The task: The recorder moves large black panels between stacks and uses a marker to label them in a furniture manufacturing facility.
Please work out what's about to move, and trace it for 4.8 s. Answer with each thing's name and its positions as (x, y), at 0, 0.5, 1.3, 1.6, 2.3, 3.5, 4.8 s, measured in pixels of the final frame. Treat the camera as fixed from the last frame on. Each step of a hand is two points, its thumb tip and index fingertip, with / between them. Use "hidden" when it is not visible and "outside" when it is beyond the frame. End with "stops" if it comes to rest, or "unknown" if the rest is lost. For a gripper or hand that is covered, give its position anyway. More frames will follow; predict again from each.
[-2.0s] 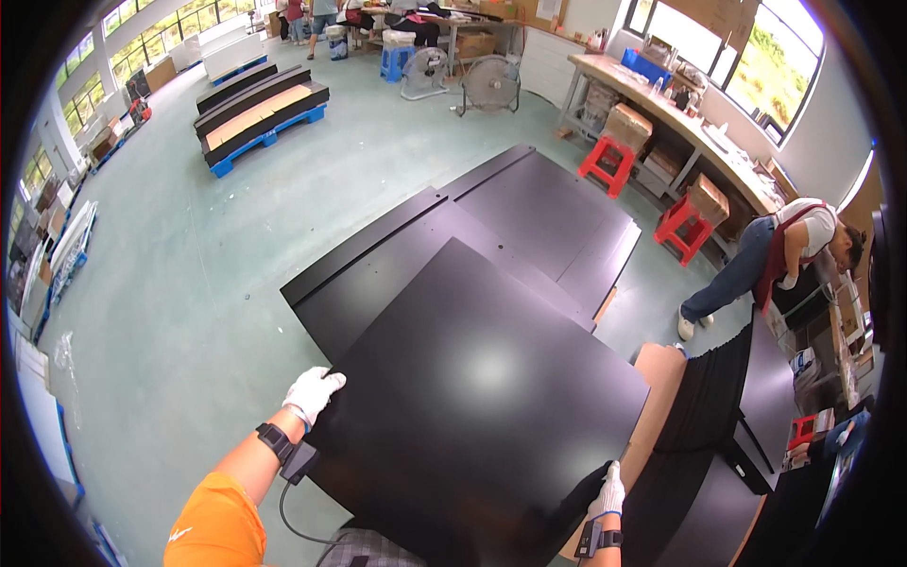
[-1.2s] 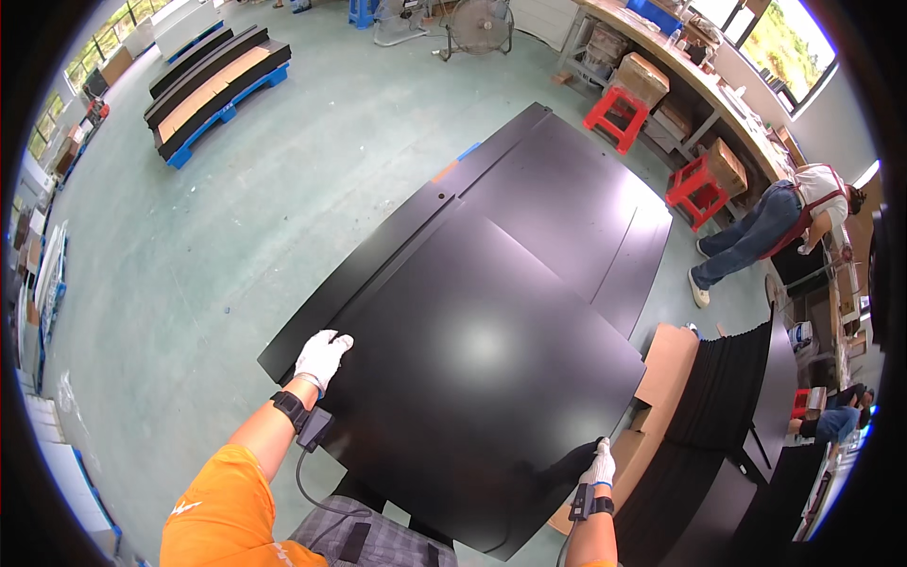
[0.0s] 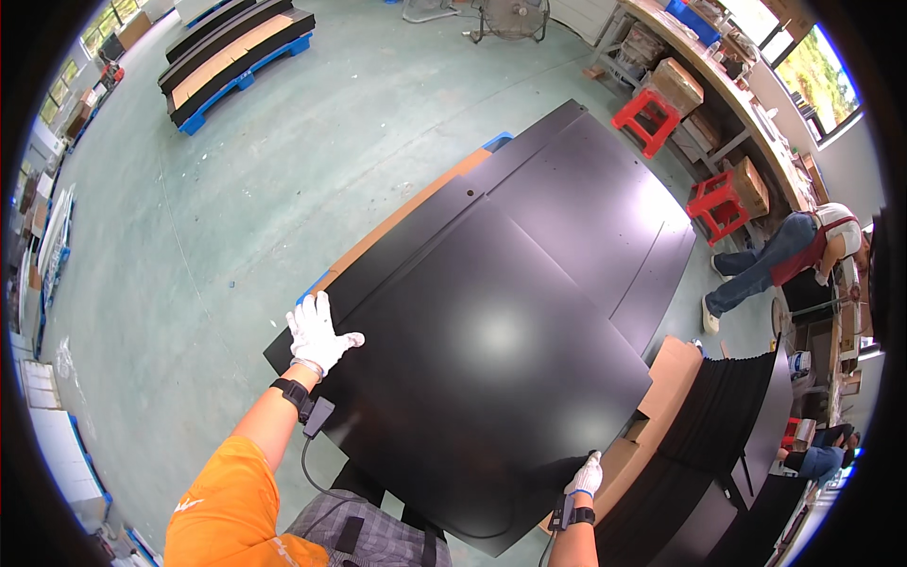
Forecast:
large black panel: (485, 360) (482, 356) (460, 366) (471, 371) (476, 372) (479, 362) (508, 399)
left hand: (360, 340)/(319, 293) (356, 333)/(319, 292) (341, 424)/(337, 432) (342, 418)/(344, 431) (343, 417)/(350, 434) (373, 312)/(344, 267) (373, 394)/(367, 351)
right hand: (598, 451)/(585, 456) (591, 454)/(581, 459) (573, 315)/(597, 296) (569, 281)/(588, 271) (574, 278)/(590, 276) (606, 436)/(603, 445) (430, 547)/(438, 543)

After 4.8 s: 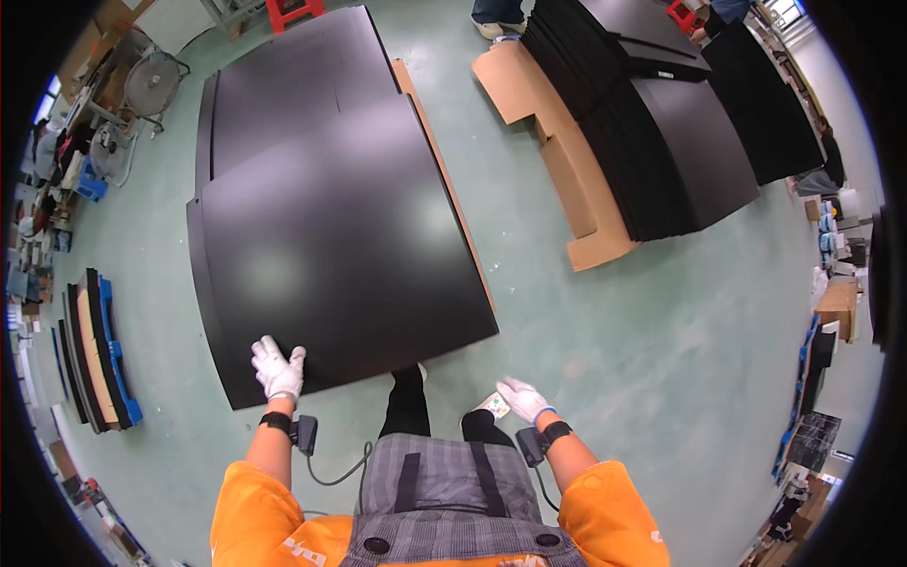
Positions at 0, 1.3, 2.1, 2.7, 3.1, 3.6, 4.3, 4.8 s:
large black panel: (337, 241) (361, 223) stops
left hand: (299, 351)/(264, 337) (563, 210)/(539, 210) (663, 216)/(641, 211) (684, 179)/(665, 173) (682, 193)/(663, 189) (692, 199)/(672, 198) (673, 217)/(660, 212) (678, 231)/(666, 224)
right hand: (497, 387)/(508, 377) (664, 438)/(655, 441) (745, 341)/(738, 343) (755, 255)/(750, 260) (744, 213)/(744, 210) (736, 187)/(735, 194) (732, 170)/(733, 163) (698, 113)/(697, 100)

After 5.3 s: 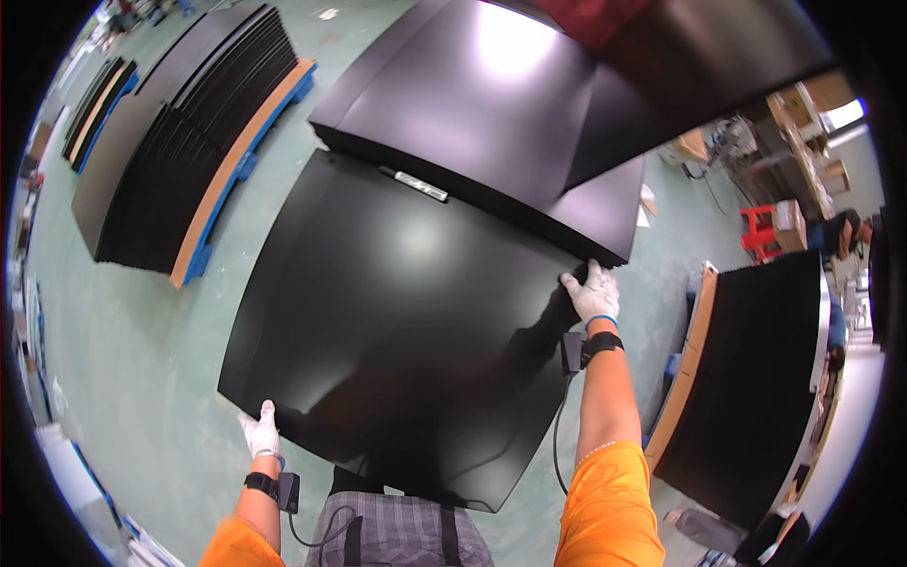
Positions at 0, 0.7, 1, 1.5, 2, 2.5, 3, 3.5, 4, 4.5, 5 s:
large black panel: (411, 326) (396, 328) (401, 338) (409, 348) (402, 347) (403, 350) (408, 358) (408, 347) (420, 347) (431, 353) (425, 355)
left hand: (268, 401)/(242, 412) (268, 405)/(240, 410) (271, 408)/(245, 413) (288, 441)/(276, 439) (293, 436)/(259, 420) (370, 361)/(347, 333) (354, 462)/(344, 430) (261, 446)/(237, 418) (303, 411)/(278, 375) (288, 408)/(268, 365) (289, 407)/(262, 354)
right hand: (566, 278)/(596, 261) (578, 282)/(601, 280) (583, 299)/(603, 295) (583, 291)/(601, 281) (558, 319)/(577, 300) (480, 346)/(498, 318) (489, 351)/(509, 325) (430, 411)/(454, 388) (397, 434)/(415, 411) (520, 445)/(551, 437) (523, 452)/(525, 453)

